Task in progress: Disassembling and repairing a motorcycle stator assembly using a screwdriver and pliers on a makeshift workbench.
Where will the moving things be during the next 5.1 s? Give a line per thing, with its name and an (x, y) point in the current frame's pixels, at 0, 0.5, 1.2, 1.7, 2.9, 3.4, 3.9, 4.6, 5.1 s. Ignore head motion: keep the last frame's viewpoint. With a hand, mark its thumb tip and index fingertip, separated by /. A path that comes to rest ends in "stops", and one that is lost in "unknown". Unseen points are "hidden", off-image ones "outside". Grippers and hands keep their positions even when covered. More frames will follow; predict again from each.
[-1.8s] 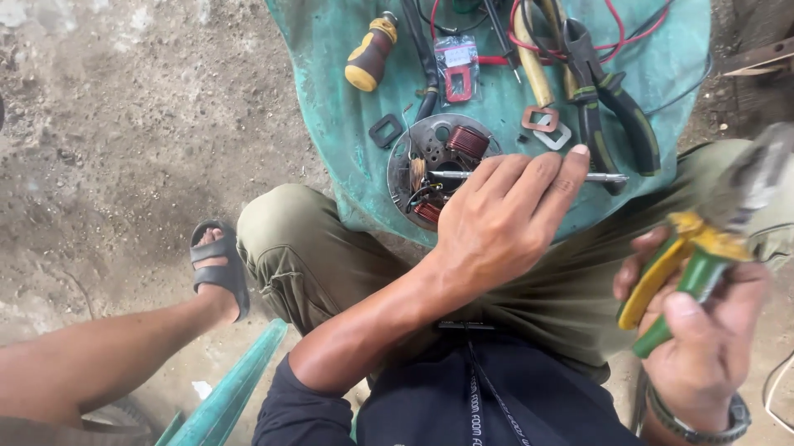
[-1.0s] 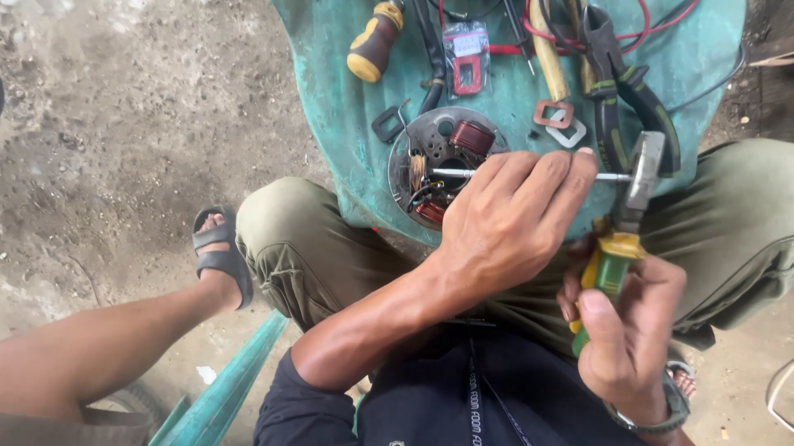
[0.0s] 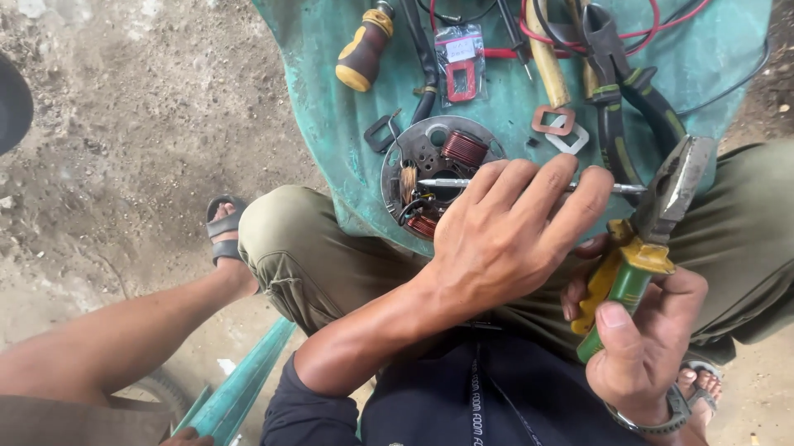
green and yellow combination pliers: (644, 253) (683, 245) (648, 249) (677, 228) (680, 218) (632, 221) (611, 224) (693, 243) (441, 183)
metal screwdriver shaft: (532, 186) (532, 184) (522, 185) (520, 184) (496, 187) (487, 182) (482, 180) (508, 212) (309, 193)
round stator plate with copper coils: (442, 176) (442, 176) (442, 176) (442, 176) (442, 176) (442, 176) (442, 176) (442, 176) (419, 176)
left hand: (603, 212)/(589, 177) (564, 182)/(583, 176) (558, 178)/(574, 175) (559, 183)/(575, 177) (540, 176)/(546, 182) (531, 173)/(540, 178) (525, 168)/(534, 177) (565, 235)/(580, 209) (304, 208)/(315, 191)
right hand: (609, 309)/(637, 274) (631, 298)/(666, 266) (615, 307)/(651, 274) (632, 283)/(669, 252) (641, 283)/(684, 264) (611, 288)/(648, 262) (597, 286)/(634, 270) (621, 291)/(679, 245) (406, 259)/(477, 213)

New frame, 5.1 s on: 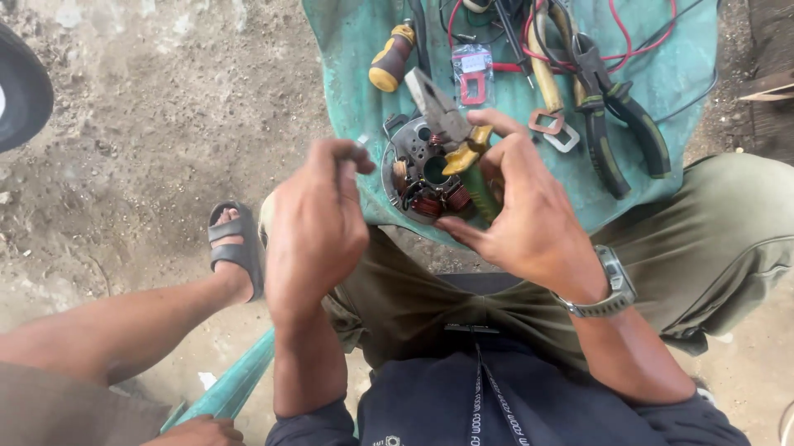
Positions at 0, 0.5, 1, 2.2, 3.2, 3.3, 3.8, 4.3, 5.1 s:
green and yellow combination pliers: (468, 151) (495, 159) (712, 185) (668, 244) (621, 242) (618, 240) (665, 248) (687, 244) (639, 233)
metal screwdriver shaft: (355, 154) (398, 147) (503, 195) (539, 173) (541, 176) (542, 176) (534, 175) (529, 172) (515, 168)
round stator plate with copper coils: (435, 167) (459, 172) stops
left hand: (351, 164)/(358, 155) (396, 160)/(400, 150) (564, 212)/(563, 200) (574, 180)/(580, 184) (582, 182)/(586, 181) (578, 178)/(587, 181) (569, 183)/(580, 180) (561, 174)/(573, 175) (545, 175)/(558, 174)
right hand: (433, 218)/(496, 178) (456, 222)/(515, 193) (637, 209)/(709, 174) (615, 284)/(692, 247) (585, 287)/(622, 252) (589, 284)/(627, 247) (614, 288)/(653, 272) (630, 283)/(672, 278) (595, 281)/(631, 249)

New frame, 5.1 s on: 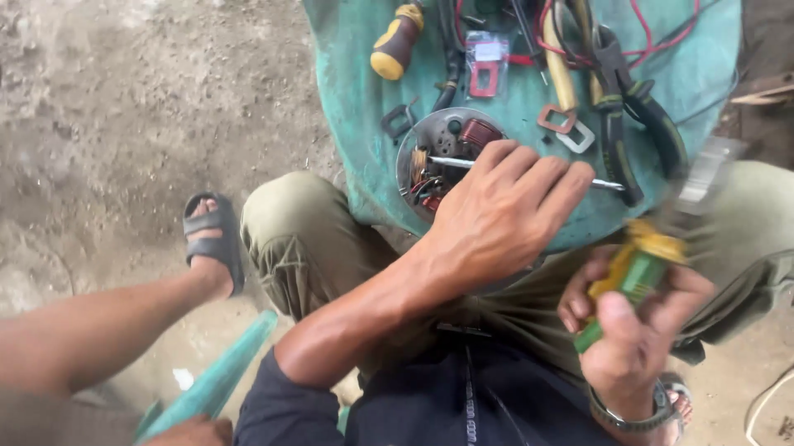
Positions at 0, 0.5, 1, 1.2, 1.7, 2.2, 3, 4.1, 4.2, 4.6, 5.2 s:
green and yellow combination pliers: (655, 244) (699, 238) (687, 233) (647, 238) (652, 233) (615, 228) (661, 226) (627, 219) (626, 214) (634, 205) (607, 189)
metal screwdriver shaft: (526, 172) (527, 172) (529, 172) (524, 170) (511, 170) (511, 168) (506, 167) (499, 170) (498, 171) (498, 170) (494, 163)
left hand: (559, 182)/(572, 180) (562, 174)/(574, 175) (565, 173)/(574, 175) (562, 171)/(570, 170) (549, 171)/(556, 173) (542, 176)/(556, 171) (537, 171)/(550, 171) (537, 169)/(546, 169) (537, 168)/(544, 172) (531, 168)/(542, 161) (523, 151)/(539, 152)
right hand: (607, 294)/(645, 261) (645, 283)/(683, 274) (640, 280)/(676, 267) (605, 288)/(640, 264) (606, 287)/(641, 275) (585, 283)/(616, 259) (614, 270)/(590, 255) (583, 278)/(628, 236) (582, 273)/(627, 234) (595, 264)/(636, 233) (591, 255)/(624, 219)

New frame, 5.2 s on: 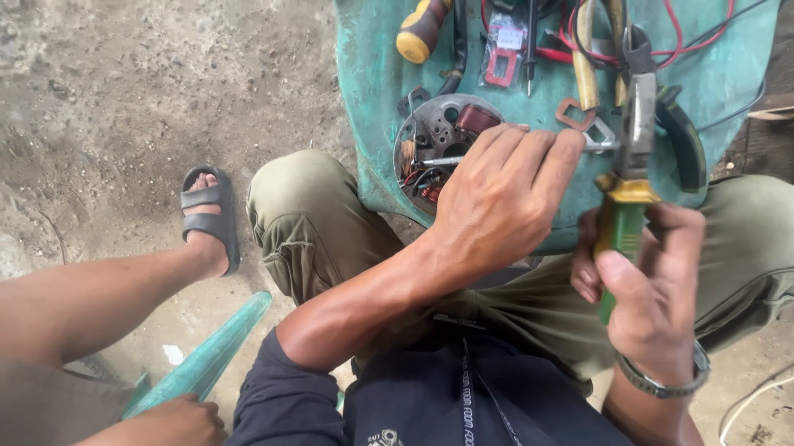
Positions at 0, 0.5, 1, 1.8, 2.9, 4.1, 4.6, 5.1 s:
green and yellow combination pliers: (629, 191) (676, 192) (646, 203) (665, 204) (696, 202) (646, 182) (646, 181) (614, 192)
metal screwdriver shaft: (520, 155) (520, 155) (521, 150) (522, 148) (538, 184) (506, 154) (500, 157) (492, 156)
left hand: (552, 145)/(566, 147) (543, 149)/(565, 149) (550, 147)/(578, 129) (542, 146)/(568, 146) (616, 206)/(596, 189) (539, 146)/(556, 140) (531, 147)/(546, 149) (527, 148)/(540, 151)
right hand: (606, 255)/(644, 222) (638, 255)/(679, 229) (608, 262)/(647, 242) (627, 265)/(664, 235) (625, 267)/(683, 200) (604, 251)/(654, 218) (614, 251)/(652, 215) (585, 258)/(626, 226)

